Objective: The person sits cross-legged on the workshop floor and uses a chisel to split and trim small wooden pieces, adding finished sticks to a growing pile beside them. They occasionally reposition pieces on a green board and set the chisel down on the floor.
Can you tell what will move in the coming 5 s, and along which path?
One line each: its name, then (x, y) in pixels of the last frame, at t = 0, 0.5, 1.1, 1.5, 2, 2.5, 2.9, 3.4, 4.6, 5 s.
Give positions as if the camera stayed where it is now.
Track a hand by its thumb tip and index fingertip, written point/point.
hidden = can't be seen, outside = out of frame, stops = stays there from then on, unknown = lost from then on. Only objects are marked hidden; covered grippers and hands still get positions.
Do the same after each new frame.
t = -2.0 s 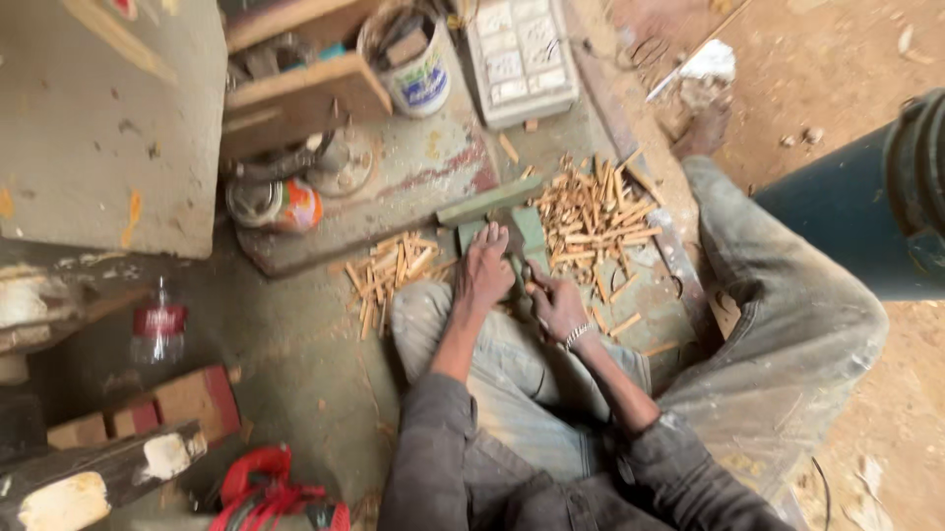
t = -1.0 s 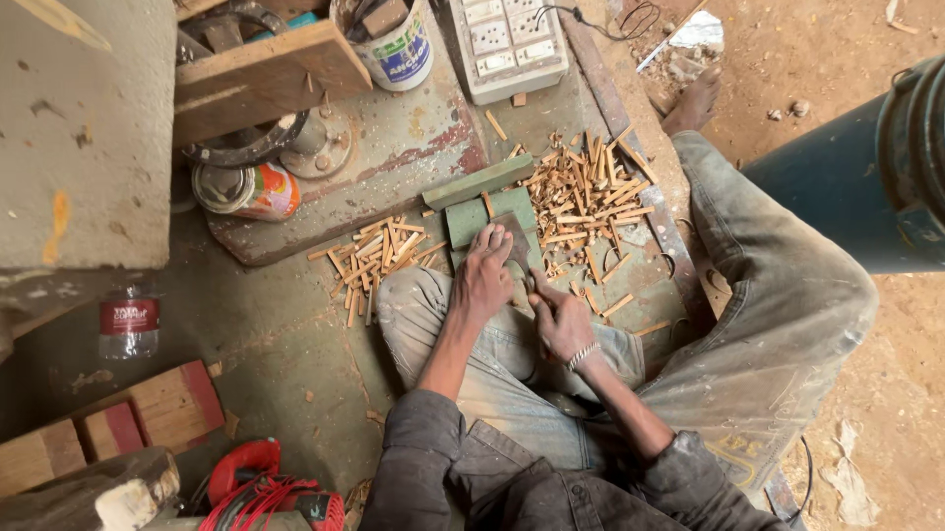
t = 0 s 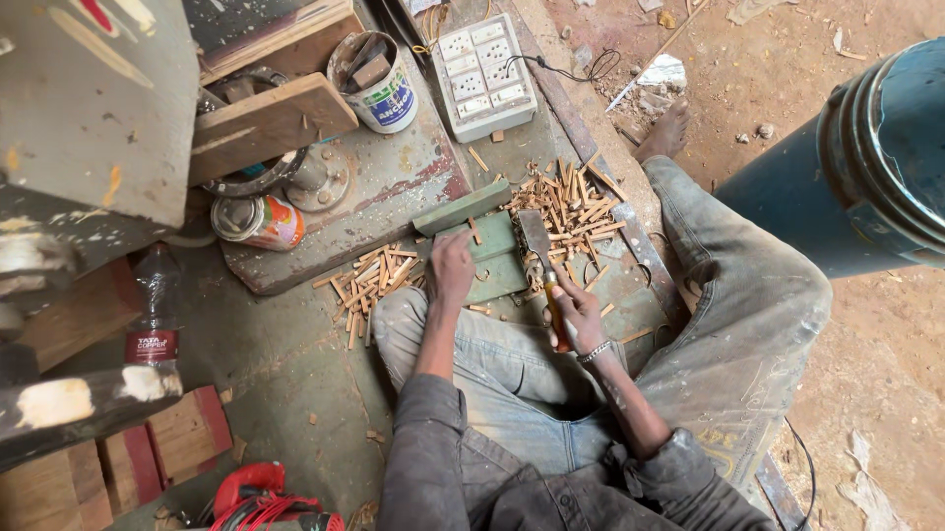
wide chisel with orange handle: (548, 276) (544, 280) (539, 281) (526, 291) (514, 291) (508, 291) (502, 278) (543, 291) stops
small wooden stick: (474, 230) (463, 236) (467, 247) (472, 246) (472, 228) (472, 228) (472, 228) (466, 230) (434, 246) (463, 236)
left hand: (461, 248)/(472, 227) (464, 240)/(470, 237) (457, 252)/(456, 246) (475, 246)/(467, 257) (461, 232)/(463, 246) (500, 256)/(490, 248) (490, 251)/(487, 236) (481, 232)/(459, 224) (436, 256)/(426, 241) (467, 240)/(457, 240)
right hand: (555, 287)/(552, 264) (550, 294)/(548, 269) (544, 297)/(543, 272) (532, 307)/(528, 281) (526, 313)/(521, 285) (518, 308)/(518, 284) (505, 285)/(504, 269) (552, 309)/(551, 284) (535, 317)/(546, 283) (535, 321)/(545, 290)

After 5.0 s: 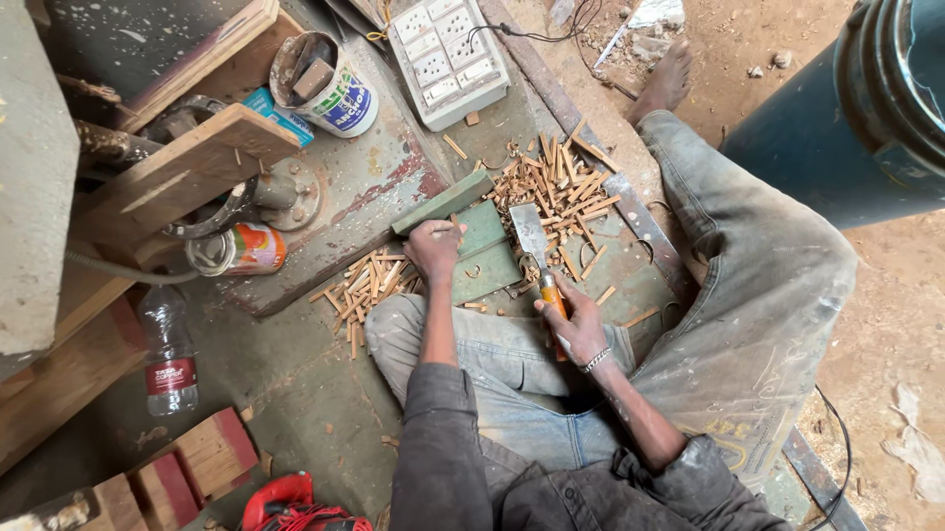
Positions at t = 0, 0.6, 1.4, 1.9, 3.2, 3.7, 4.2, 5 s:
wide chisel with orange handle: (545, 276) (511, 294) (521, 290) (517, 291) (656, 181) (697, 201) (689, 201) (680, 212)
left hand: (462, 226)/(453, 227) (471, 251)/(470, 247) (493, 258)/(484, 247) (494, 271)/(479, 240) (544, 259)/(545, 237) (550, 274)/(547, 249) (591, 313)/(574, 267) (554, 241)/(557, 222)
right hand: (539, 305)/(548, 269) (518, 315)/(513, 275) (532, 312)/(527, 284) (519, 306)/(517, 279) (649, 218)/(666, 178) (686, 224)/(710, 191) (680, 221)/(705, 187) (673, 228)/(694, 196)

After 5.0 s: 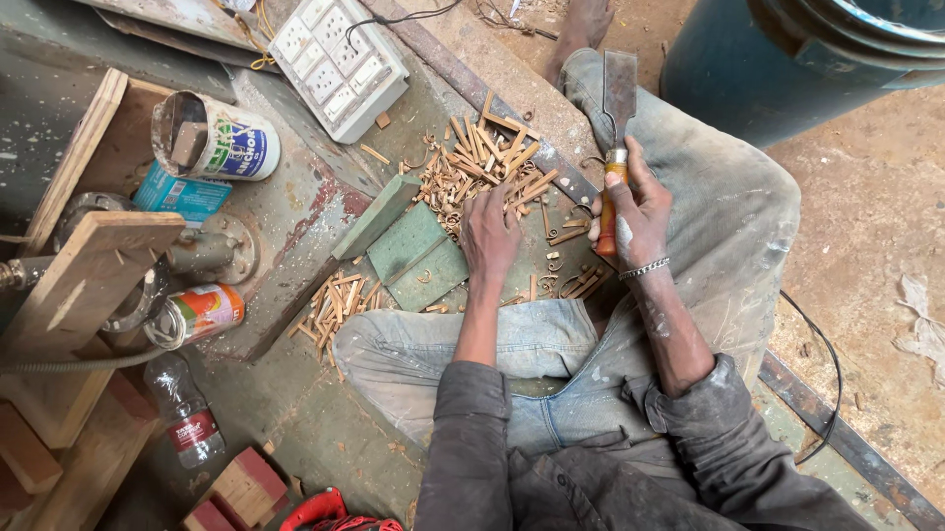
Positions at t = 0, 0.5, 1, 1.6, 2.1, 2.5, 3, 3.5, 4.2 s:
wide chisel with orange handle: (616, 156) (613, 156) (588, 165) (570, 174) (587, 178) (601, 181) (590, 201) (596, 198) (589, 209)
left hand: (510, 211)/(507, 191) (502, 206)/(501, 194) (509, 170)/(510, 161) (525, 150)/(515, 141) (516, 140)/(515, 133) (411, 209)/(406, 206) (472, 223)/(443, 210) (482, 230)/(460, 225) (470, 226)/(443, 219)
right hand: (611, 177)/(628, 135) (609, 177)/(626, 136) (583, 181)/(598, 138) (568, 170)/(584, 130) unknown

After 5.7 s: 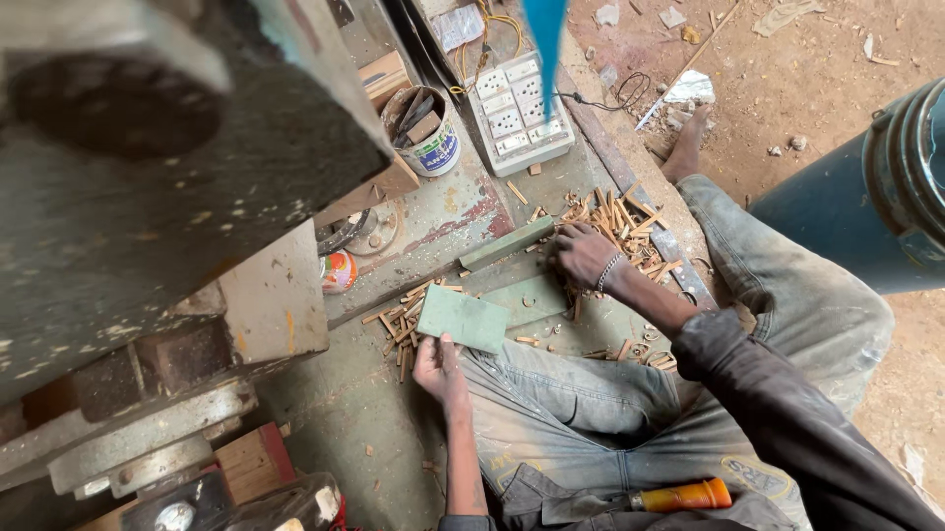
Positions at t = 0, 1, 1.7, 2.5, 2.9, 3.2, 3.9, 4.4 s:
flat green block: (464, 319) (466, 320) (512, 266) (504, 267) (507, 269) (509, 267) stops
small wooden stick: hidden hidden hidden (495, 262) (503, 261) (507, 259) (526, 257) hidden
left hand: (446, 337)/(445, 330) (449, 333)/(448, 330) (506, 290)/(497, 274) (515, 282)/(508, 261) (517, 281)/(513, 261) (521, 280)/(519, 263) (530, 277)/(538, 264) (490, 303)/(467, 294)
right hand: (545, 269)/(548, 265) (576, 298)/(554, 270) (565, 305)/(537, 258) (559, 292)/(557, 274) (551, 329)/(537, 303) (567, 320)/(550, 278) (569, 295)/(554, 279) (559, 303)/(555, 254)

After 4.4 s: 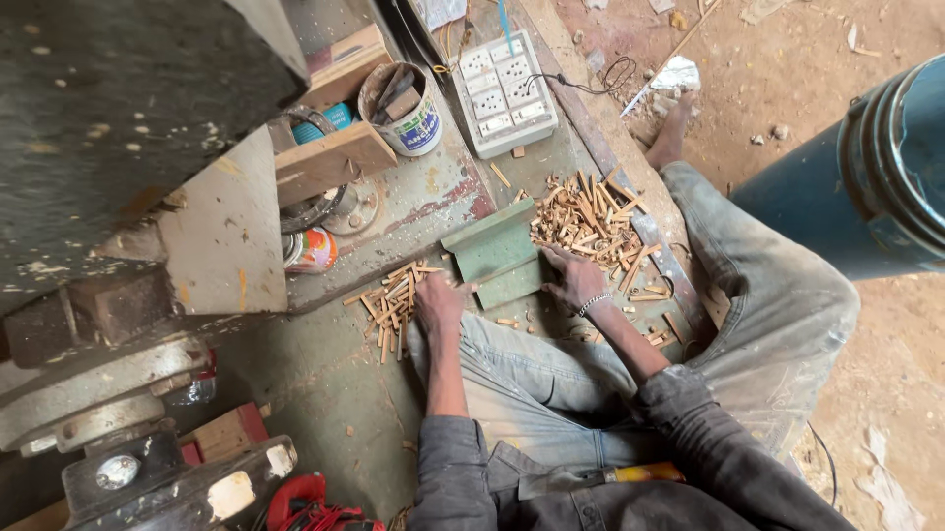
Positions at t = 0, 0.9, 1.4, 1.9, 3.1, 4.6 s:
left hand: (473, 287)/(450, 277) (478, 285)/(463, 272) (477, 286)/(469, 285) (477, 289)/(463, 291) (476, 286)/(466, 287) (479, 272)/(474, 265)
right hand: (540, 287)/(537, 238) (536, 260)/(534, 235) (537, 251)/(535, 232) (539, 254)/(539, 235) (539, 252)/(532, 221) (609, 432)/(599, 404)

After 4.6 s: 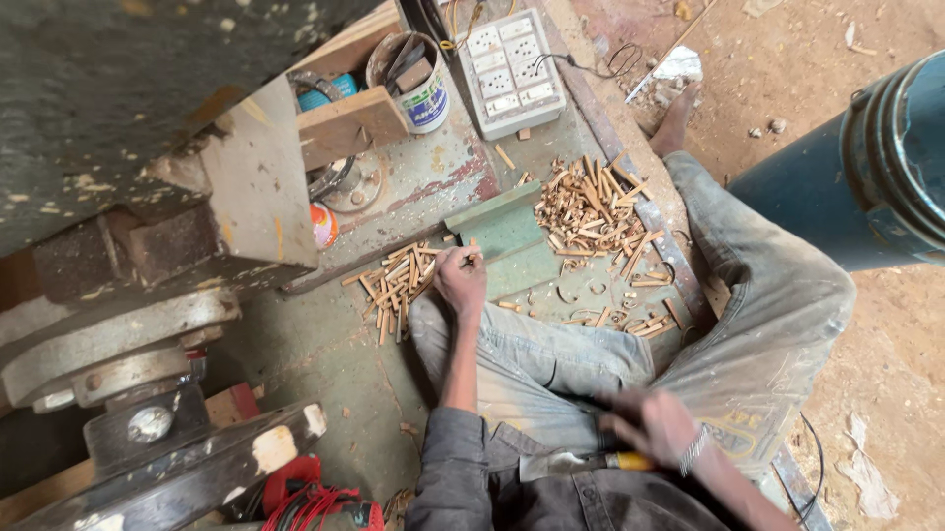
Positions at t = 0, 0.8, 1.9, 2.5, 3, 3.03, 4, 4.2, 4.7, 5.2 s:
wide chisel with orange handle: (605, 460) (620, 461) (546, 314) (545, 304) (545, 302) (545, 302) (544, 301) (544, 301) (542, 299) (522, 269)
small wooden stick: (472, 249) (493, 233) stops
left hand: (479, 256)/(474, 248) (494, 240)/(489, 240) (511, 275)/(516, 266) (515, 279)/(512, 263) (511, 286)/(511, 262) (511, 285)/(512, 261) (513, 293)/(515, 260) (517, 295)/(516, 261) (518, 288)/(515, 259) (501, 240)/(501, 227)
right hand: (606, 415)/(596, 388) (643, 475)/(638, 445) (563, 341)/(556, 307) (558, 333)/(554, 295) (556, 328)/(553, 293) (556, 327)/(553, 292) (554, 323)/(551, 291) (555, 325)/(552, 293) (550, 324)/(547, 295) (518, 274)/(517, 262)

